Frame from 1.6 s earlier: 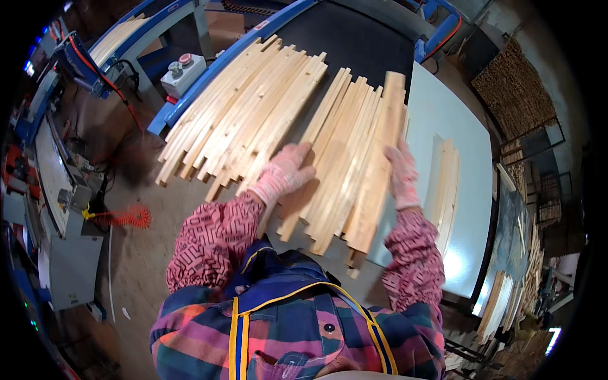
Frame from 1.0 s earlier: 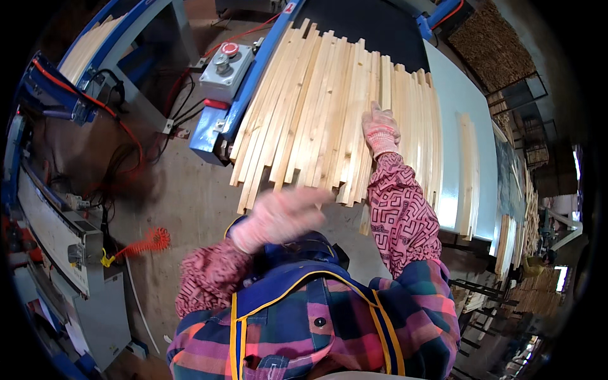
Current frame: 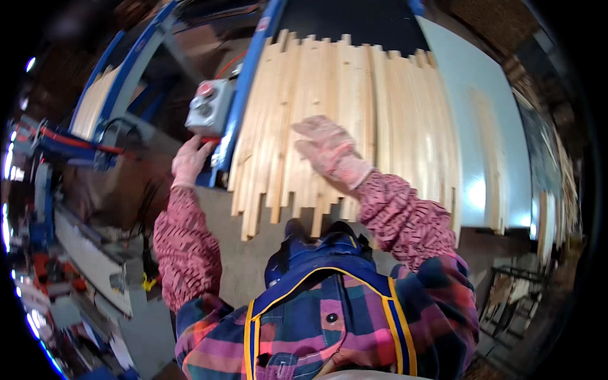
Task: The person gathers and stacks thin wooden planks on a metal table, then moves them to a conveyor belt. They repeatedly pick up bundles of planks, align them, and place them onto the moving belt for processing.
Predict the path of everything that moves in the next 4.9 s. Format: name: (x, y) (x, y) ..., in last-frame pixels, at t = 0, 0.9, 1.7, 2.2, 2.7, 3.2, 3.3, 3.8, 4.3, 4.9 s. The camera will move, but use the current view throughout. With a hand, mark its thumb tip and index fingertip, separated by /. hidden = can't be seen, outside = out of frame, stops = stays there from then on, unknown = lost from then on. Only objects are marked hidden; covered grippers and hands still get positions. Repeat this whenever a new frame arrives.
red marking crayon: (210, 140) (248, 161) hidden hidden hidden (253, 114) (256, 126) (228, 173) (222, 154) (220, 138)
left hand: (211, 147)/(200, 141) (245, 172)/(241, 159) (260, 193)/(264, 181) (261, 194)/(265, 182) (260, 194)/(263, 183) (217, 123)/(209, 104) (219, 119)/(212, 101) (220, 170)/(222, 155) (217, 159)/(217, 154) (210, 149)/(191, 134)
right hand: (302, 145)/(297, 129) (257, 151)/(262, 134) (370, 115)/(381, 122) (301, 100)/(309, 100) (357, 122)/(365, 126) (253, 117)/(262, 112) (255, 126)/(265, 121) (234, 176)/(249, 151) (239, 203)/(251, 185) (259, 222)/(269, 206)

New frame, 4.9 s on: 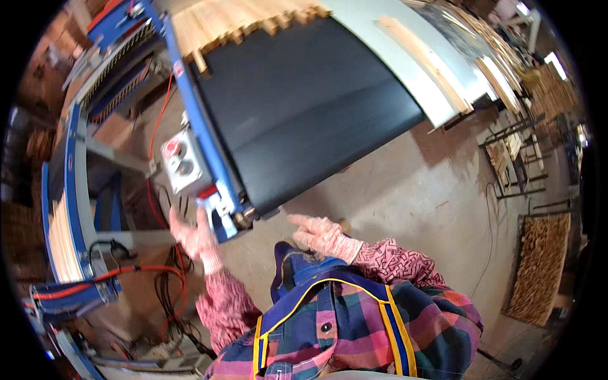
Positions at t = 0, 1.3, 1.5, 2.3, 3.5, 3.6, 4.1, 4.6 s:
stacked bundle of wooden planks: hidden (497, 82) (497, 82) (497, 82) (496, 84) (496, 84) (497, 82) (499, 105)
left hand: (204, 208)/(176, 207) (472, 73)/(468, 57) (497, 96)/(499, 85) (505, 123)/(500, 120) (486, 92)/(482, 91) (485, 89)/(482, 89) (483, 82)/(477, 80) (490, 115)/(486, 117)
right hand: (297, 237)/(293, 219) (479, 164)/(475, 164) (482, 154)/(479, 155) (509, 125)/(507, 126) (507, 109)/(505, 110) (507, 110)/(504, 111) (500, 89)/(497, 85) (504, 114)/(498, 112)

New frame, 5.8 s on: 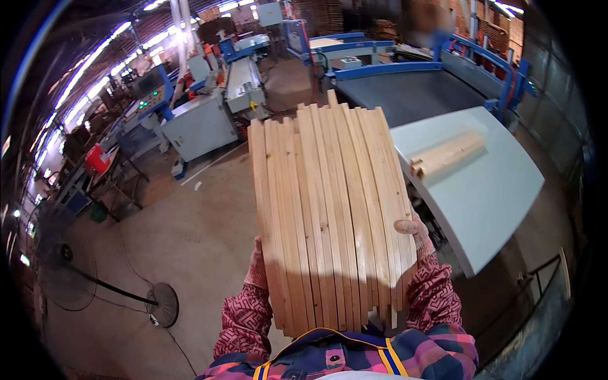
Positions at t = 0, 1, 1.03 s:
stacked bundle of wooden planks: (333, 217) (371, 179) (373, 190)
left hand: (254, 236)/(282, 230) (289, 195)/(310, 188) (293, 201)/(314, 194)
right hand: (400, 228)/(393, 198) (428, 217)/(436, 181) (432, 231)/(436, 198)

